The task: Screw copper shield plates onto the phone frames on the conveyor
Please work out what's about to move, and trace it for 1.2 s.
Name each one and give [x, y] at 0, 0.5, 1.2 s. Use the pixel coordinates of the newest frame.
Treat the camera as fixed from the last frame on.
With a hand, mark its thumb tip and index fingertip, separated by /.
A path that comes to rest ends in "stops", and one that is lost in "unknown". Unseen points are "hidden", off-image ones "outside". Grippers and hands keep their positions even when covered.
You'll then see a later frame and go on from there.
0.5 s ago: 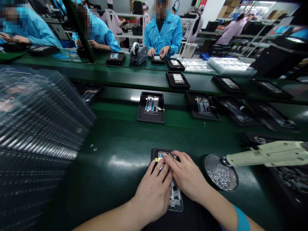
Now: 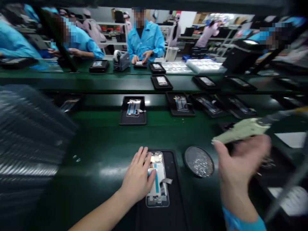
pale green electric screwdriver: [243, 130] [228, 142] [226, 150]
right hand: [214, 143]/[252, 133] [206, 141]/[212, 135] [204, 146]/[210, 142]

